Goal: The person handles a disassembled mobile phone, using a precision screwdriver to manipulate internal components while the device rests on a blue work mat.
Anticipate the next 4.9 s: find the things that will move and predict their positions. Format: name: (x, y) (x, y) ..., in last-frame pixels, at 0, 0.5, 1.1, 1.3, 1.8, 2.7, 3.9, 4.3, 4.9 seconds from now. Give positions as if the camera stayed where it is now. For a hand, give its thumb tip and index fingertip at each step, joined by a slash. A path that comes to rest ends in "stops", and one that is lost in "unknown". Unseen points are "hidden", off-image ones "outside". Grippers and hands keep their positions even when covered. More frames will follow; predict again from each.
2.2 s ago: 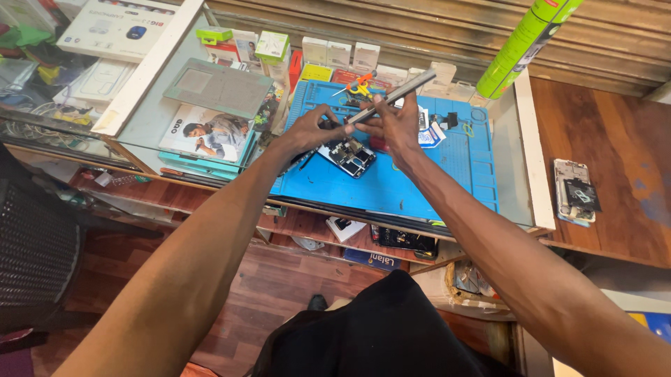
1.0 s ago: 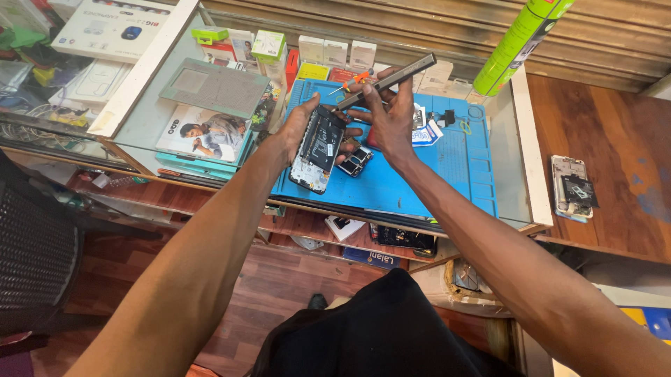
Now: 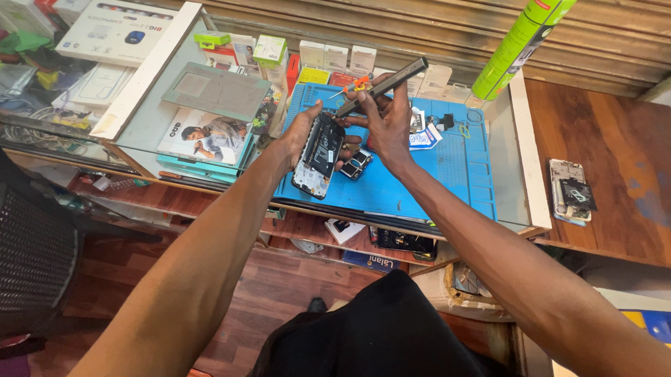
grey electric precision screwdriver: (383, 87) (382, 87) (384, 83) (386, 82) (387, 81) (394, 95) (381, 96) stops
left hand: (318, 97)/(351, 124) (318, 98)/(348, 126) (321, 95)/(344, 123) (321, 95)/(344, 121) (320, 94)/(345, 120) (332, 95)/(336, 118) (307, 99)/(340, 120) (315, 98)/(347, 120) (317, 97)/(349, 120)
right hand: (363, 93)/(375, 82) (362, 94)/(374, 83) (365, 88)/(377, 78) (366, 87)/(378, 77) (367, 88)/(379, 77) (376, 96)/(389, 89) (365, 98)/(375, 88) (366, 99)/(377, 88) (361, 97)/(373, 87)

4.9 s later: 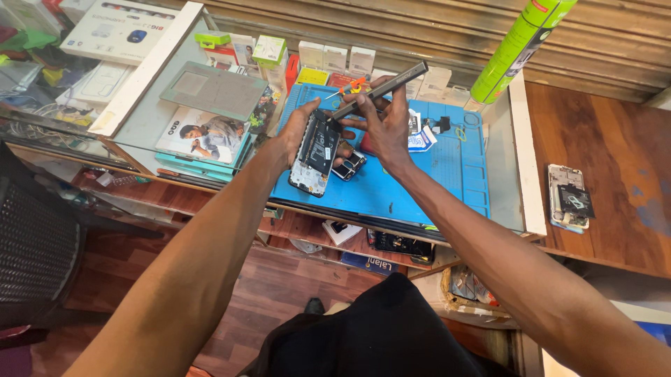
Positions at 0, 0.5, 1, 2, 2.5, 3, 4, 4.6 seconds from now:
grey electric precision screwdriver: (380, 91) (379, 89) (382, 88) (381, 95) (384, 97) (390, 100) (398, 101) (357, 95)
left hand: (318, 95)/(349, 119) (318, 96)/(349, 121) (320, 96)/(352, 121) (323, 101)/(345, 128) (324, 101)/(347, 126) (333, 98)/(346, 128) (303, 92)/(334, 114) (308, 100)/(344, 121)
right hand: (361, 95)/(373, 86) (360, 93)/(372, 83) (364, 92)/(377, 82) (363, 98)/(375, 89) (366, 100)/(378, 90) (372, 102)/(385, 93) (382, 102)/(394, 93) (346, 123)/(349, 104)

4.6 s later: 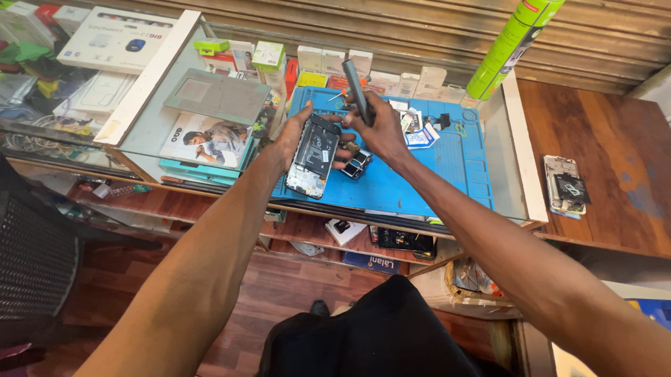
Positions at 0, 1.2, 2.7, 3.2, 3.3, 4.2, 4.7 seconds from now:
disassembled phone with black battery: (313, 156) (295, 157) (319, 158) stops
grey electric precision screwdriver: (358, 92) (345, 106) (376, 81) stops
left hand: (308, 99)/(344, 119) (287, 105)/(323, 127) (323, 105)/(350, 126) stops
right hand: (347, 120)/(350, 101) (343, 133)/(345, 116) (358, 87)/(370, 76) stops

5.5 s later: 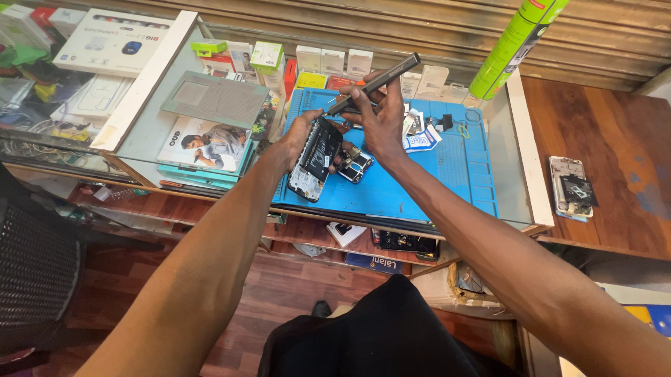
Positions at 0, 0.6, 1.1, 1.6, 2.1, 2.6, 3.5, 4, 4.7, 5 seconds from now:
disassembled phone with black battery: (315, 159) (312, 156) (304, 151) (310, 148) (312, 151) (314, 149) (298, 145) (300, 145) (312, 154) (313, 155)
grey electric precision screwdriver: (373, 84) (376, 85) (381, 90) (359, 90) (347, 89) (337, 93) (333, 117) (343, 107) (368, 85) (365, 83)
left hand: (321, 108)/(346, 130) (320, 101)/(345, 129) (340, 120)/(331, 123) (322, 95)/(342, 122) (327, 95)/(349, 110) (333, 97)/(343, 122) (296, 93)/(319, 118) (287, 95)/(322, 109) (309, 101)/(341, 118) (307, 103)/(339, 121)
right hand: (356, 89)/(368, 78) (359, 89)/(370, 79) (363, 95)/(375, 85) (348, 106)/(347, 96) (334, 113)/(335, 108) (338, 114)/(343, 113) (337, 134)/(343, 131) (343, 113)/(332, 103) (355, 88)/(364, 79) (349, 89)/(359, 79)

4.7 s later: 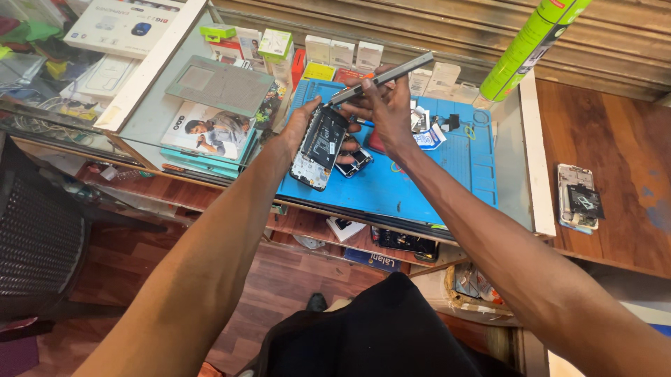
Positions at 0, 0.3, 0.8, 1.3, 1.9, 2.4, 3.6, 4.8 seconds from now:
grey electric precision screwdriver: (381, 79) (378, 77) (378, 78) (377, 79) (378, 79) (378, 80) (381, 82) (387, 95)
left hand: (318, 93)/(350, 111) (317, 95)/(348, 115) (319, 97)/(348, 120) (316, 98)/(349, 121) (317, 98)/(349, 122) (315, 99)/(341, 123) stops
right hand: (366, 81)/(377, 72) (360, 82)/(371, 72) (355, 83)/(368, 73) (353, 84)/(365, 73) (354, 84)/(366, 74) (354, 84)/(365, 74) (355, 85)/(367, 75) (363, 102)/(374, 88)

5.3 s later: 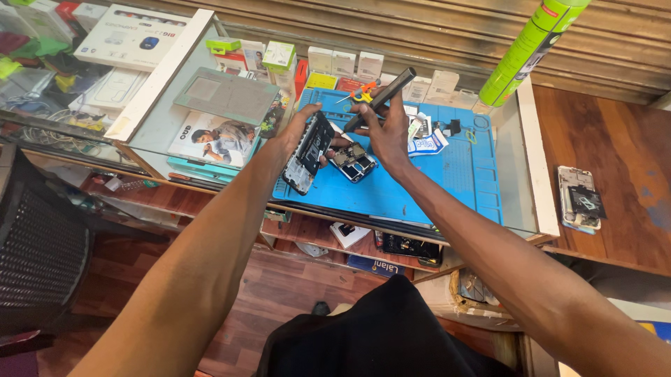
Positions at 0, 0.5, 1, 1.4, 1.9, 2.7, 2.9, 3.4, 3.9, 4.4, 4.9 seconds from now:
disassembled phone with black battery: (308, 153) (309, 152) (314, 156) (311, 154) (310, 149) (322, 144) (317, 144) (323, 151) (329, 156) (329, 157) (331, 152)
grey electric precision screwdriver: (380, 101) (393, 106) (376, 130) (376, 133) (384, 124) (384, 124) (384, 124) (384, 124) hidden hidden hidden
small orange screwdriver: (361, 91) (361, 91) (361, 91) (361, 91) (359, 91) (381, 71) (375, 90) (394, 86) (374, 111) (371, 115) (367, 138)
left hand: (320, 101)/(342, 131) (304, 104)/(335, 122) (329, 131)/(334, 123) (326, 128)/(327, 119) (323, 109)/(331, 112) (338, 119)/(342, 104) (332, 118)/(336, 104) (339, 129)/(341, 110) (342, 137)/(344, 116) (341, 138)/(345, 116) (330, 116)/(345, 113)
right hand: (362, 106)/(373, 93) (380, 106)/(392, 105) (371, 145)/(386, 134) (363, 134)/(383, 130) (369, 98)/(359, 92) (380, 72)/(375, 68) (374, 75)/(375, 56) (376, 104)/(369, 102) (354, 121)/(353, 116) (350, 126)/(349, 119) (349, 135)/(345, 126)

